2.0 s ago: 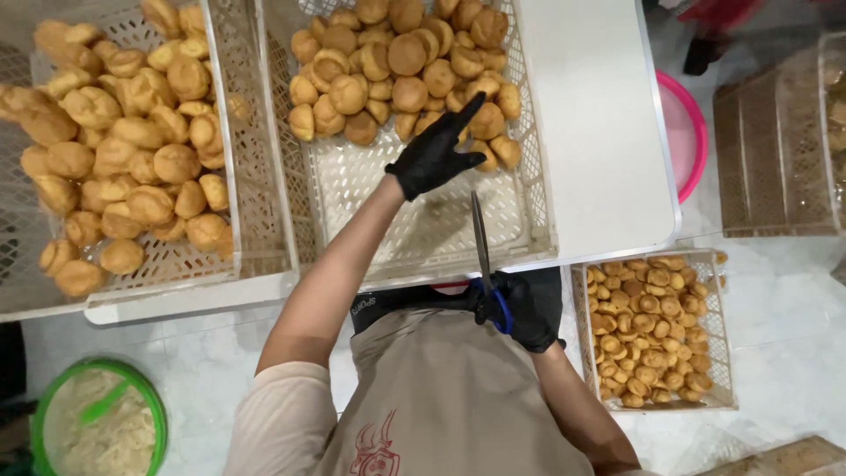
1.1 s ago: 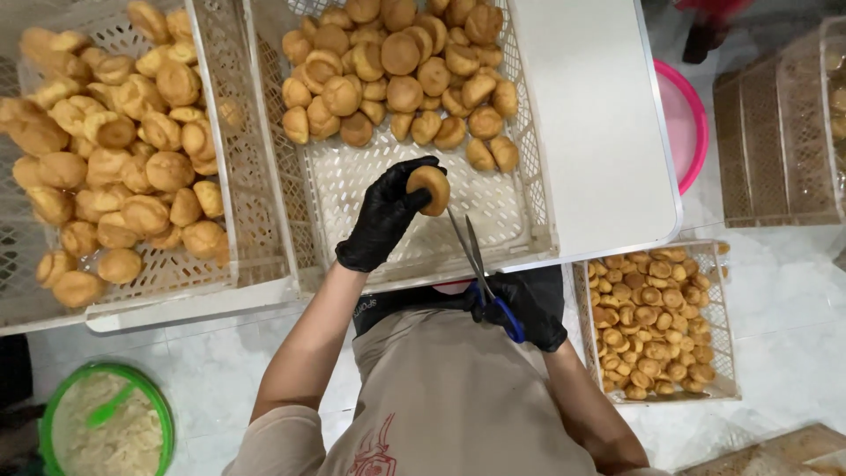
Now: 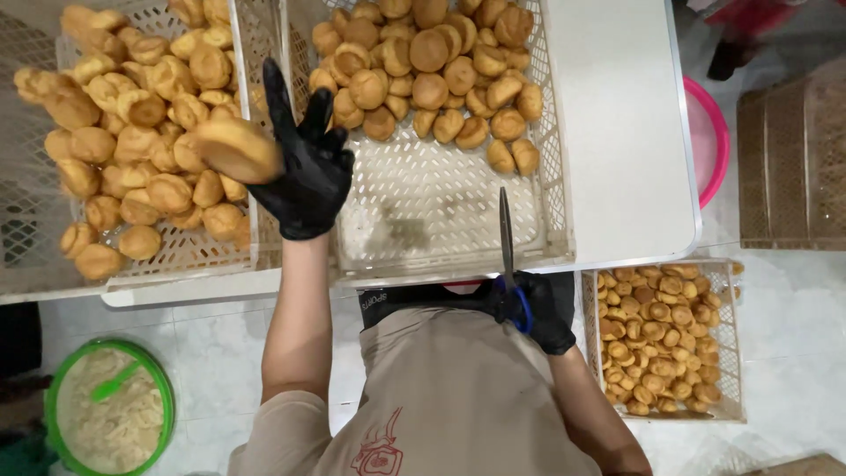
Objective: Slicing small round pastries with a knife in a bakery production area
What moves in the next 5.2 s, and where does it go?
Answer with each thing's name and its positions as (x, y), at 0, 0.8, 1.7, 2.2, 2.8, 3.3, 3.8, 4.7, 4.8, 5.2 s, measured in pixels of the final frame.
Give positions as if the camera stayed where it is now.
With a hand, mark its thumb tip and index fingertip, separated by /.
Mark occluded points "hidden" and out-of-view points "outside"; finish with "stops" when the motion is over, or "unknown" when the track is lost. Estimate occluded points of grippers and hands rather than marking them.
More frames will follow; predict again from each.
blue-handled scissors: (510, 275) (517, 271) (486, 285) (481, 284) (514, 273) (526, 269) (525, 266) (439, 278) (435, 278) (461, 269)
round golden pastry: (500, 157) (489, 178) (446, 190) (462, 229) hidden hidden hidden hidden hidden hidden
round golden pastry: (508, 124) (508, 124) (508, 124) (508, 124) (508, 124) (528, 103) (480, 151) (390, 225) (379, 225) (315, 210)
left hand: (309, 169)/(349, 102) (492, 186)/(502, 150) (439, 189)/(442, 158) (460, 231)/(466, 200) (492, 169)/(430, 71) (532, 127)/(531, 81) (480, 169)/(490, 122) (421, 255)/(399, 188) (410, 260)/(375, 179) (332, 222)/(324, 173)
right hand: (505, 286)/(499, 291) (508, 286)/(518, 291) (468, 307)/(480, 302) (480, 286)/(482, 294) (521, 280)/(523, 286) (533, 275)/(540, 283) (512, 261)/(521, 277) (419, 314)/(431, 300) (420, 302)/(431, 298) (440, 312)/(448, 295)

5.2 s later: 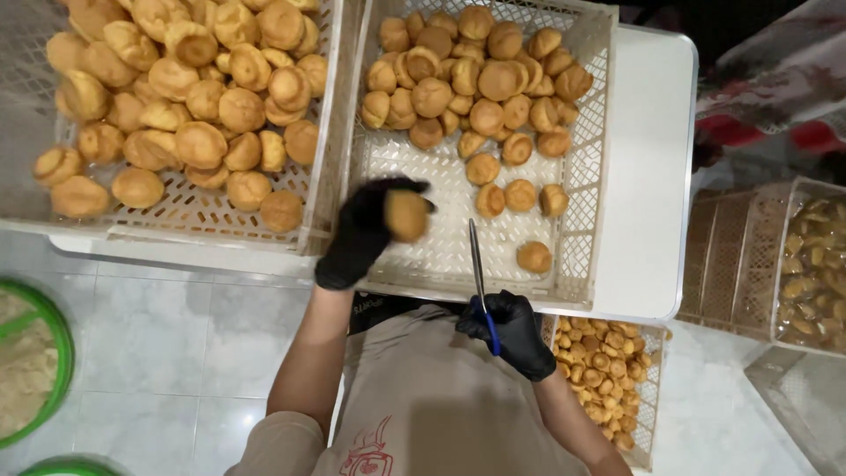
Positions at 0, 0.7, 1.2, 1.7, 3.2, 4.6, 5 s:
blue-handled scissors: (481, 294) (520, 305) (509, 306) (500, 308) (542, 296) (489, 301) (487, 306)
round golden pastry: (490, 201) (484, 208) (505, 210) (496, 232) hidden hidden hidden
round golden pastry: (553, 200) (553, 200) (553, 200) (553, 200) (568, 200) (467, 208) (489, 243)
left hand: (397, 225)/(396, 174) (483, 223)/(504, 186) (512, 237)/(505, 180) (500, 259)/(500, 204) (558, 211)/(567, 173) (471, 242)/(454, 181) (484, 275)/(480, 213)
right hand: (452, 331)/(463, 316) (497, 326)/(503, 312) (501, 307)/(494, 313) (481, 329)/(486, 323) (534, 304)/(528, 308) (475, 334)/(479, 320) (466, 331)/(470, 319)

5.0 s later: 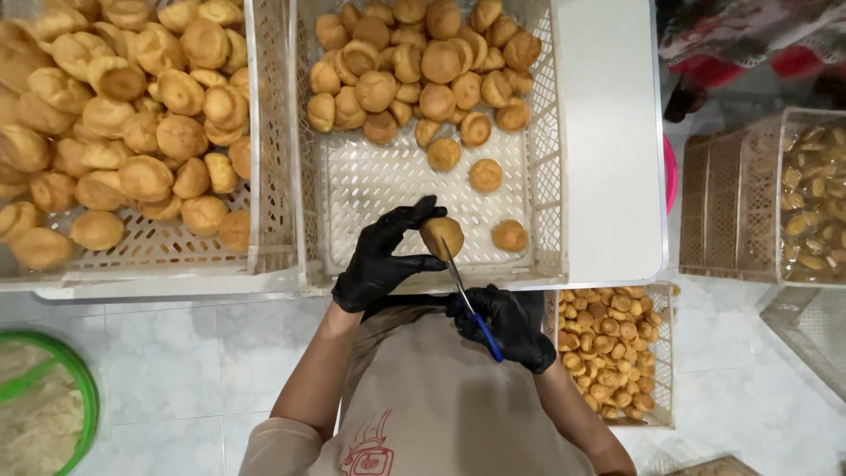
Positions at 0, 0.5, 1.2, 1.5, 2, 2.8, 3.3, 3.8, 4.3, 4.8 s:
blue-handled scissors: (464, 296) (458, 290) (502, 279) (519, 279) (486, 292) (477, 299) (506, 289) (499, 289) (511, 285) (495, 292)
round golden pastry: (509, 235) (509, 235) (516, 240) (516, 228) (446, 199) (459, 246) (211, 136) hidden hidden hidden
round golden pastry: (485, 175) (485, 175) (485, 175) (485, 175) (485, 175) (485, 175) (485, 175) (479, 180) (505, 190) (485, 179)
left hand: (448, 268)/(433, 206) (454, 277)/(439, 207) (512, 259)/(512, 215) (514, 244)/(528, 207) (458, 202)/(462, 165) (460, 258)/(475, 242) (408, 184)/(378, 106) (476, 203)/(495, 164) (504, 194)/(512, 158) (486, 213)/(482, 153)
right hand: (446, 324)/(449, 311) (469, 290)/(458, 306) (493, 290)/(487, 293) (492, 306)/(499, 295) (474, 322)/(473, 309) (461, 341)/(465, 336) (498, 297)/(500, 305) (492, 307)/(497, 306) (498, 306)/(503, 315) (486, 328)/(477, 315)

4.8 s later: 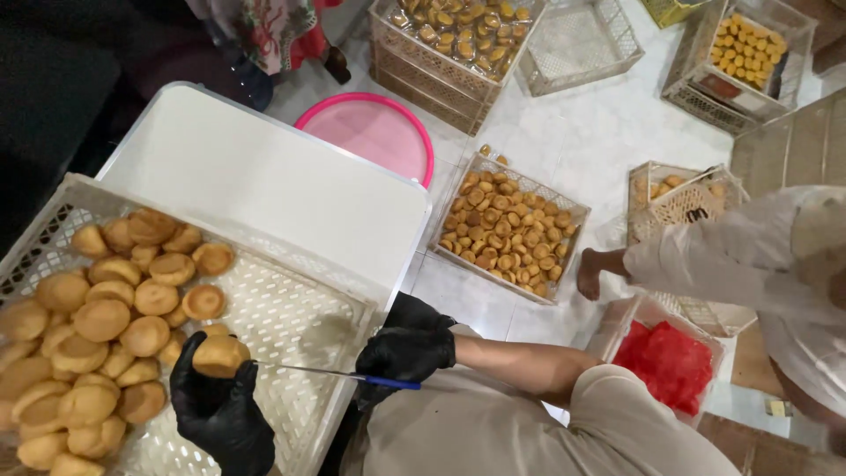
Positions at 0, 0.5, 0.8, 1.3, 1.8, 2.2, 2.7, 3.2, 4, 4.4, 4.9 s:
blue-handled scissors: (346, 376) (361, 365) (369, 357) (366, 346) (365, 334) (367, 336) (362, 355) (361, 359) (367, 322) (365, 323) (360, 356)
round golden pastry: (219, 354) (245, 341) (281, 341) (252, 366) hidden hidden hidden hidden hidden hidden hidden
round golden pastry: (173, 350) (173, 350) (173, 350) (173, 350) (212, 331) (234, 327) (227, 341) (287, 345) hidden hidden hidden
round golden pastry: (141, 402) (141, 402) (141, 402) (141, 402) (141, 402) (141, 402) (141, 402) (141, 402) (142, 388) (139, 376) (233, 358)
left hand: (256, 363)/(192, 346) (279, 344)/(208, 333) (319, 357)/(261, 317) (282, 377)/(227, 344) (233, 341)/(198, 314) (248, 335)/(222, 303) (234, 342)/(206, 317) (298, 352)/(276, 324) (141, 379)/(65, 380) (160, 372)/(93, 369) (229, 361)/(204, 340)
right hand: (370, 406)/(361, 401) (373, 412)/(378, 387) (372, 402)/(372, 383) (378, 377)/(375, 362) (367, 359)/(364, 346) (371, 370)/(366, 354) (369, 368)/(372, 359) (364, 375)/(372, 370) (375, 322)/(376, 335) (372, 332)/(375, 338) (353, 359)/(360, 371)

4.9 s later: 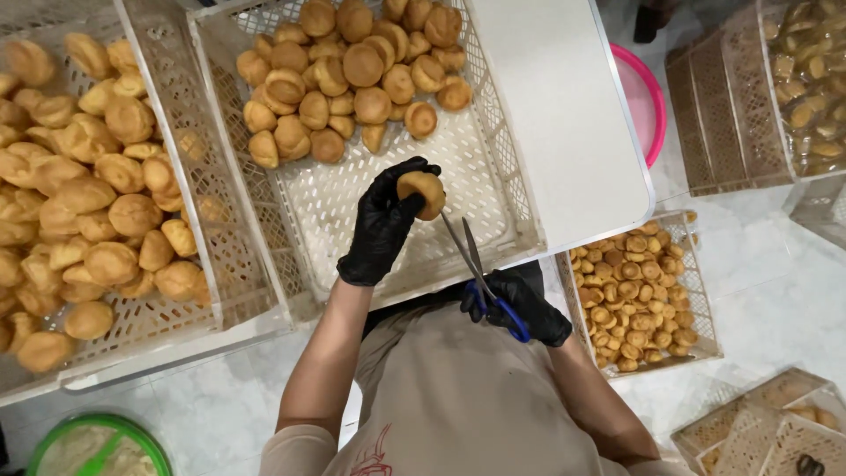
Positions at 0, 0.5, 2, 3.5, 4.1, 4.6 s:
blue-handled scissors: (480, 280) (473, 285) (504, 246) (534, 252) (533, 226) (537, 223)
round golden pastry: (422, 193) (442, 230) hidden hidden hidden hidden
left hand: (423, 194)/(420, 160) (451, 239)/(455, 204) (68, 252)/(37, 220) (415, 1)/outside (435, 31)/(421, 16) (438, 39)/(426, 21)
right hand: (474, 277)/(467, 289) (462, 301)/(459, 301) (500, 271)/(511, 275) (512, 256)/(522, 264) (508, 237)/(525, 249) (509, 232)/(523, 245)

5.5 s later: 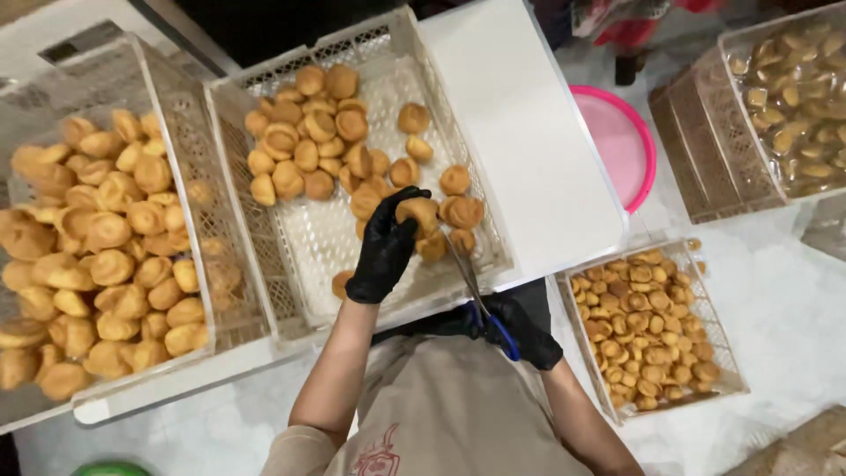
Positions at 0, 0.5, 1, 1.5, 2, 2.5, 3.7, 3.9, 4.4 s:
blue-handled scissors: (476, 296) (472, 310) (464, 310) (497, 299) (483, 304) (459, 317) (494, 296) (490, 298) (469, 311)
round golden pastry: (416, 214) (423, 239) (427, 271) hidden hidden hidden hidden hidden hidden
round golden pastry: (344, 284) (344, 284) (344, 284) (359, 263) (374, 242) (381, 248) hidden hidden hidden
round golden pastry: hidden (370, 233) (370, 233) (370, 233) (370, 233) (370, 233) (370, 233) (373, 223) (399, 226)
left hand: (421, 221)/(413, 190) (430, 243)/(423, 209) (438, 285)/(434, 247) (385, 280)/(367, 241) (380, 253)/(376, 222) (387, 250)/(382, 220) (389, 238)/(381, 203) (388, 236)/(373, 210) (413, 245)/(388, 201)
right hand: (478, 318)/(480, 325) (472, 310)/(470, 322) (465, 328)/(468, 324) (489, 325)/(490, 299) (481, 304)/(482, 311) (449, 322)/(457, 330) (482, 331)/(482, 317) (481, 327)/(483, 318) (468, 314)/(469, 319)

